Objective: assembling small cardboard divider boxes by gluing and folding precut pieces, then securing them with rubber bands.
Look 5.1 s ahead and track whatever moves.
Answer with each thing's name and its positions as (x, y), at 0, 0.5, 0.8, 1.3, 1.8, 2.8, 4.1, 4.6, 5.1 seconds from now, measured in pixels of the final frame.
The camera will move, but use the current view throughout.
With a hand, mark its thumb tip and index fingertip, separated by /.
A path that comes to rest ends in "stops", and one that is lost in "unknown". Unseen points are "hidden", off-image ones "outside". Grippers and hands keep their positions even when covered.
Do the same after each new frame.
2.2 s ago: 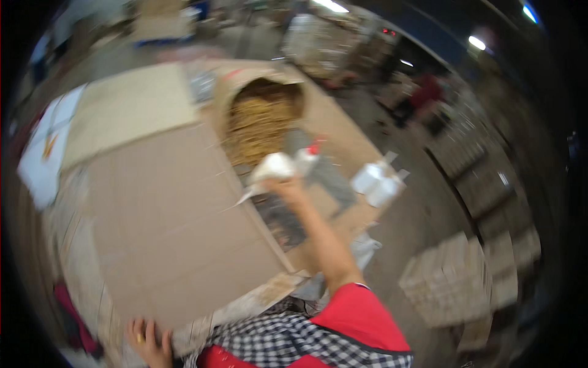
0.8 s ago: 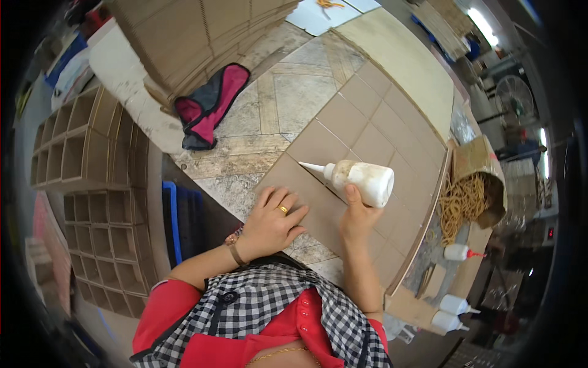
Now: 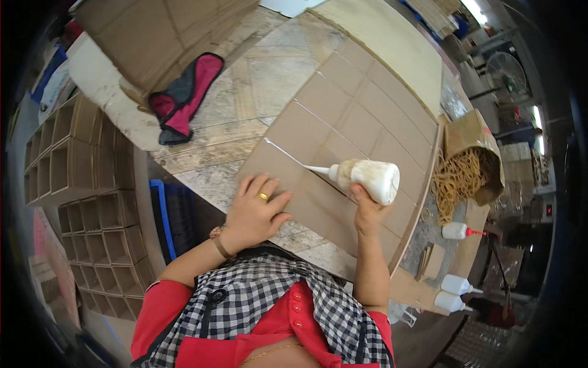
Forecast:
stained white glue bottle: (367, 178) (431, 244) (435, 246) (447, 241) (451, 180) (443, 116) (388, 304) (435, 162) (425, 94)
left hand: (287, 218)/(288, 196) (279, 213)/(281, 191) (279, 213)/(279, 191) (277, 212)/(278, 192) (277, 216)/(279, 194) (275, 224)/(273, 201) (282, 212)/(285, 191) (280, 217)/(282, 195) (280, 224)/(277, 202)
right hand: (349, 185)/(369, 168) (425, 249)/(436, 239) (423, 250)/(441, 240) (450, 251)/(452, 237) (450, 173)/(455, 175) (435, 105)/(448, 120) (379, 298)/(397, 298) (429, 153)/(438, 155) (413, 82)/(431, 96)

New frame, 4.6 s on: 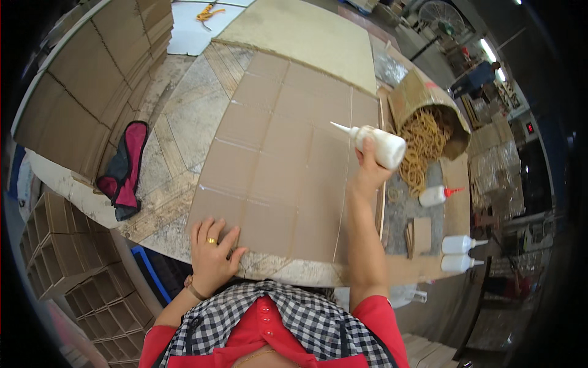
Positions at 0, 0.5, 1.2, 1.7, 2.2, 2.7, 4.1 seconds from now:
stained white glue bottle: (379, 145) (353, 79) (350, 111) (343, 242) (351, 291) (370, 204) (342, 239)
right hand: (369, 139)/(382, 136) (336, 71)/(360, 78) (331, 106)/(356, 109) (318, 242)/(358, 235) (330, 297)/(346, 281) (356, 203)/(371, 191) (316, 242)/(357, 230)

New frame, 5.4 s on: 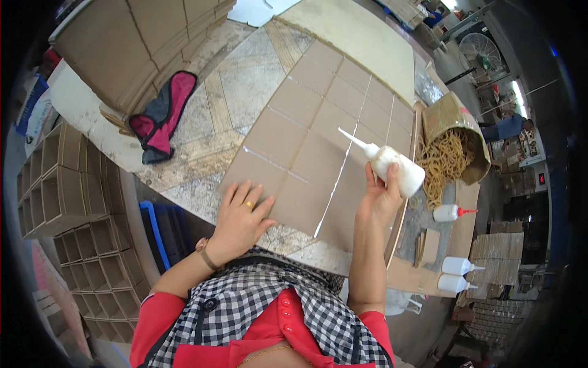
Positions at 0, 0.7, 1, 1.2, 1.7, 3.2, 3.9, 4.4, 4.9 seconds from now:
stained white glue bottle: (396, 169) (378, 67) (376, 57) (376, 56) (374, 58) (325, 236) (371, 221) (364, 141) (360, 107)
left hand: (271, 221)/(270, 200) (253, 220)/(254, 204) (252, 220)/(254, 205) (253, 220)/(254, 205) (254, 221)/(254, 207) (255, 212)/(254, 199) stops
right hand: (395, 164)/(399, 160) (365, 57)/(384, 69) (361, 49)/(382, 59) (361, 48)/(382, 59) (359, 50)/(380, 60) (294, 239)/(340, 225) (349, 224)/(373, 208) (341, 135)/(372, 130) (339, 102)/(368, 100)

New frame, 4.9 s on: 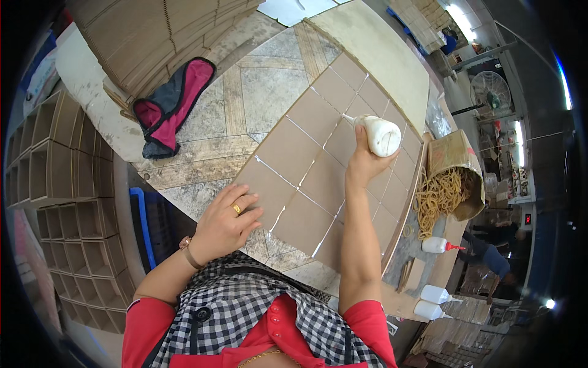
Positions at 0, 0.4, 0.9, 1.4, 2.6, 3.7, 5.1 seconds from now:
stained white glue bottle: (379, 134) (374, 151) (363, 190) (340, 238) (415, 258) (441, 175) (449, 178)
right hand: (360, 126)/(388, 129) (354, 141)/(383, 143) (337, 183)/(371, 179) (316, 237)/(341, 226) (422, 259)/(418, 252) (439, 163)/(447, 177) (451, 170)/(455, 178)

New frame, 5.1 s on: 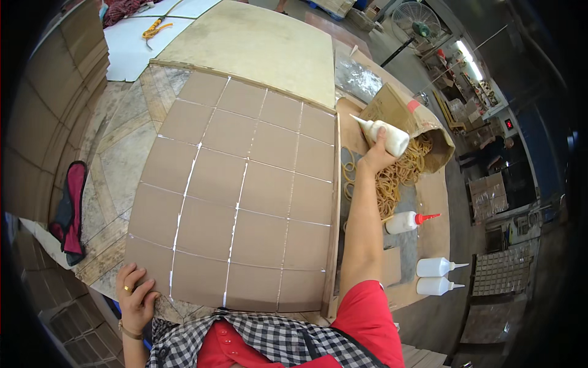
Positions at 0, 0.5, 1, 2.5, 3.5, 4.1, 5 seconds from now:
stained white glue bottle: (387, 138) (368, 123) (363, 123) (363, 269) (355, 358) (423, 253) (417, 247)
left hand: (158, 295)/(150, 285) (160, 297)/(151, 286) (160, 297)/(152, 286) (154, 285)/(152, 278) (151, 280)/(150, 272) (149, 281)/(145, 272) (156, 290)/(155, 271)
right hand: (383, 128)/(396, 133) (355, 113)/(379, 123) (350, 114)/(375, 124) (349, 251)/(375, 255) (343, 344)/(365, 342) (428, 257)/(424, 243) (380, 265)/(402, 254)

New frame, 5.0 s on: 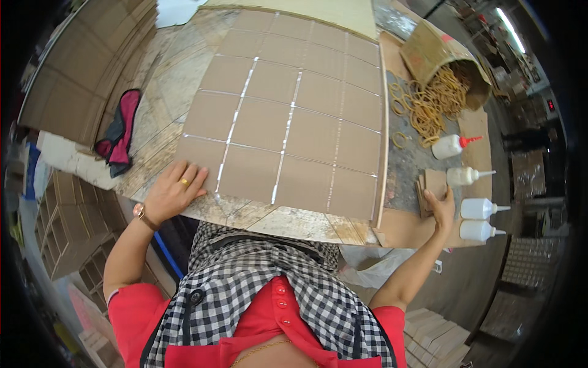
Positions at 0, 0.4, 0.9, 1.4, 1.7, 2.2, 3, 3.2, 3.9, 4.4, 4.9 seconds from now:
long creased cardboard strip: (278, 178) (278, 176) (263, 206) (267, 189) (275, 177) stops
pink and gray cloth: (119, 133) (119, 133) (119, 133) (119, 133) (119, 133) (121, 127) (191, 206) (164, 212) (116, 154) stops
small cardboard square: (435, 184) (433, 185) (435, 181) (436, 179) (433, 179) (433, 180) (434, 180) (433, 179) (436, 197) (436, 197) (404, 181)
left hand: (201, 193)/(204, 169) (202, 189)/(201, 168) (190, 216)/(188, 202) (192, 195)/(187, 182) (203, 189)/(203, 179) (124, 144)/(110, 135) (239, 213)/(233, 207) (209, 208)/(202, 207) (186, 183)/(183, 147) (178, 179)/(171, 181) (172, 181)/(164, 159)
right hand: (426, 192)/(447, 186) (435, 189)/(442, 182) (429, 183)/(444, 184) (432, 189)/(450, 174) (430, 188)/(447, 173) (431, 189)/(448, 174) (434, 188)/(445, 178) (433, 187)/(443, 177) (461, 189)/(469, 175) (442, 218)/(449, 215) (405, 194)/(412, 188)

